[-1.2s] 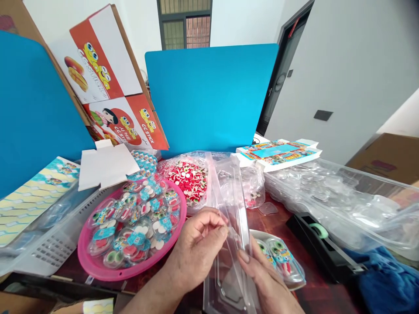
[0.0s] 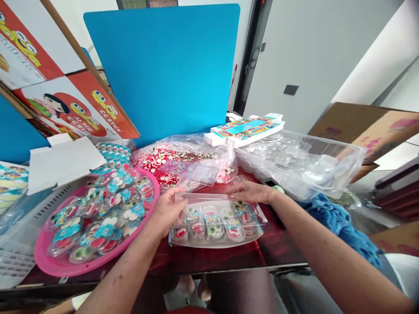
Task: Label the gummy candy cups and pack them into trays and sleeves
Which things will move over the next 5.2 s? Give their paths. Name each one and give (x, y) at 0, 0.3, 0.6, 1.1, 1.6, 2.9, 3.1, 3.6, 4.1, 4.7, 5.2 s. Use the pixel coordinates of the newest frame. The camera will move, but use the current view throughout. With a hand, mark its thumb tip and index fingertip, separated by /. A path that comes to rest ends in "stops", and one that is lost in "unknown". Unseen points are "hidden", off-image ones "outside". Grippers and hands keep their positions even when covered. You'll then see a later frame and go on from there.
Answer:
clear plastic tray lid: (216, 212) (211, 218) (213, 221) stops
left hand: (190, 200)/(185, 190) (186, 212)/(186, 198) (218, 258)/(218, 200) (221, 243)/(225, 203) (222, 245)/(226, 203) (224, 248)/(226, 206) (222, 251)/(226, 205) (217, 247)/(225, 206) (218, 246)/(226, 206) (223, 249)/(226, 206) (222, 258)/(225, 204)
right hand: (229, 199)/(229, 203) (222, 203)/(225, 210) (222, 203)/(222, 209) (242, 205)/(237, 203) (233, 236)/(235, 214) (249, 208)/(248, 205) (252, 213)/(252, 211) (260, 247)/(256, 220) (250, 247)/(255, 227) (237, 249)/(250, 222) (235, 244)/(250, 224)

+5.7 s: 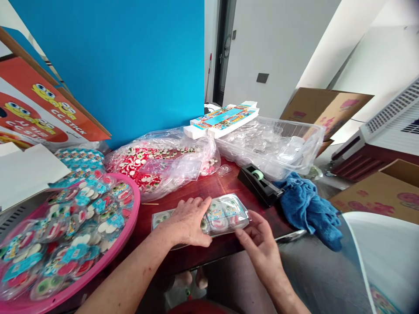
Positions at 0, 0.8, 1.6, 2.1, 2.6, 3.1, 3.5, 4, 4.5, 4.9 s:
clear plastic tray lid: (200, 217) (200, 219) (198, 217) (197, 216) (195, 221) (194, 223) stops
tray filled with gummy candy cups: (200, 222) (200, 223) (198, 220) (197, 221) (195, 224) stops
left hand: (208, 241)/(211, 198) (210, 236)/(217, 203) (217, 232)/(214, 202) (207, 237)/(207, 204) (203, 241)/(201, 209) (200, 245)/(201, 211) (201, 245)/(201, 210) stops
right hand: (238, 225)/(246, 211) (246, 217)/(252, 215) (240, 217)/(239, 211) (227, 192)/(222, 187) (209, 192)/(220, 200) (222, 200)/(221, 204) (213, 206)/(212, 210) (208, 190)/(214, 187) (217, 205)/(211, 206) (211, 208)/(203, 207)

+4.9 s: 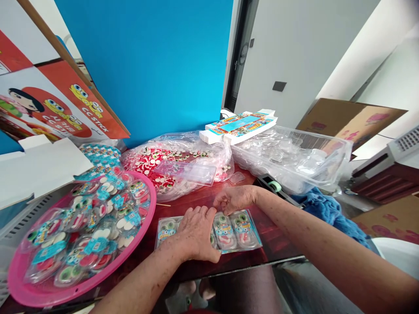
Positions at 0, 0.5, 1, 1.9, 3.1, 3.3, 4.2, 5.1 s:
clear plastic tray lid: (208, 232) (207, 232) (205, 234) (203, 231) (196, 237) stops
tray filled with gummy candy cups: (208, 235) (207, 234) (205, 237) (203, 234) (196, 240) stops
left hand: (218, 256)/(215, 215) (216, 255)/(214, 218) (213, 256)/(210, 219) (233, 252)/(229, 211) (227, 249)/(235, 219) (227, 249)/(236, 219) (229, 252)/(234, 219) (230, 252)/(241, 226)
right hand: (227, 217)/(218, 215) (226, 213)/(222, 213) (228, 265)/(214, 216) (253, 229)/(248, 209) (304, 203)/(294, 206) (302, 214)/(304, 220) (248, 227)/(256, 228) (242, 220)/(238, 215)

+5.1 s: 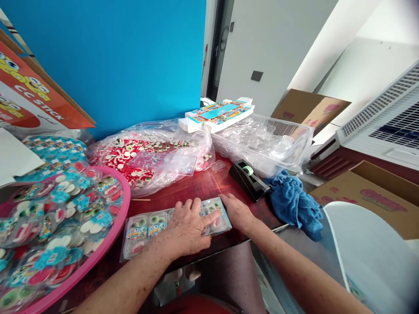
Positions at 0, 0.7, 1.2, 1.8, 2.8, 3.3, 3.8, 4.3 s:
clear plastic tray lid: (178, 226) (179, 220) (186, 204) (205, 222) (205, 231) stops
tray filled with gummy candy cups: (178, 229) (179, 224) (188, 211) (205, 226) (206, 235) stops
left hand: (210, 237)/(221, 212) (179, 252)/(197, 205) (187, 237)/(188, 191) (209, 208)/(200, 192) (194, 196)/(198, 188) (219, 228)/(220, 209) (225, 248)/(224, 227) (221, 305)/(231, 244)
right hand: (223, 205)/(219, 201) (209, 229)/(206, 211) (213, 193)/(204, 179) (209, 188)/(208, 173) (215, 215)/(214, 191) (215, 247)/(217, 214) (216, 278)/(220, 237) (213, 301)/(216, 254)

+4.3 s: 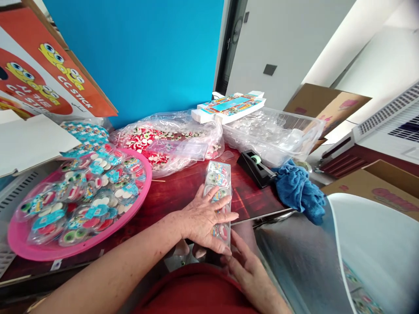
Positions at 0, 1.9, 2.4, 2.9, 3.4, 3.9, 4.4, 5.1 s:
clear plastic tray lid: (217, 205) (222, 195) (221, 198) (221, 197) (222, 195) (221, 196) (223, 195) (224, 193)
tray filled with gummy candy cups: (217, 208) (222, 197) (221, 200) (221, 199) (222, 197) (221, 198) (223, 197) (224, 195)
left hand: (230, 256)/(239, 215) (248, 245)/(246, 207) (246, 249)/(241, 214) stops

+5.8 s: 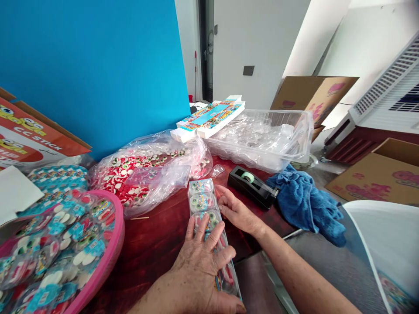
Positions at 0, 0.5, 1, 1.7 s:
left hand: outside/(234, 253) outside/(233, 249) outside/(226, 262) (225, 297)/(232, 280)
right hand: (217, 207)/(215, 186) (218, 194)/(218, 182) (250, 203)/(249, 196) (264, 181)/(270, 183)

